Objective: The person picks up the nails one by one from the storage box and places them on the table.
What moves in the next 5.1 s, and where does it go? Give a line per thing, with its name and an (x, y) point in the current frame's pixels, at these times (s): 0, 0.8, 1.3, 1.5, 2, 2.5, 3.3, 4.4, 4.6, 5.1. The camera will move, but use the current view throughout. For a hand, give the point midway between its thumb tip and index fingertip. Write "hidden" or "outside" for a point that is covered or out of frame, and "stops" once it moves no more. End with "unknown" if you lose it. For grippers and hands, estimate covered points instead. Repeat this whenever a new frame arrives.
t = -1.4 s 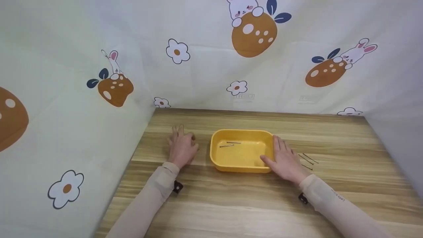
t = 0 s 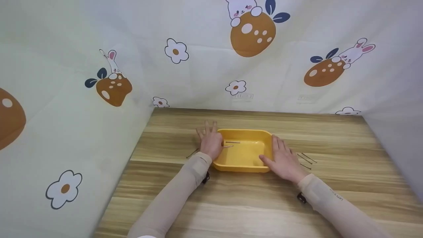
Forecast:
thin metal nail: (227, 147) (230, 146) (229, 142) (227, 140) (211, 135) (192, 143) (186, 149) stops
left hand: (219, 146) (224, 149) (220, 147) (217, 144) (206, 141) (184, 149) (181, 156) (209, 140) (220, 142) (227, 142)

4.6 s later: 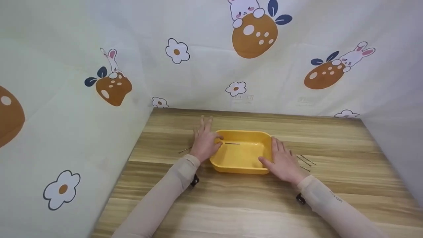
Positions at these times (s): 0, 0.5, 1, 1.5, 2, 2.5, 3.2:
thin metal nail: (233, 143) (233, 143) (234, 145) (234, 143) (234, 140) (228, 139) (201, 152)
left hand: (220, 143) (227, 144) (225, 144) (226, 146) (225, 145) (220, 145) (193, 159)

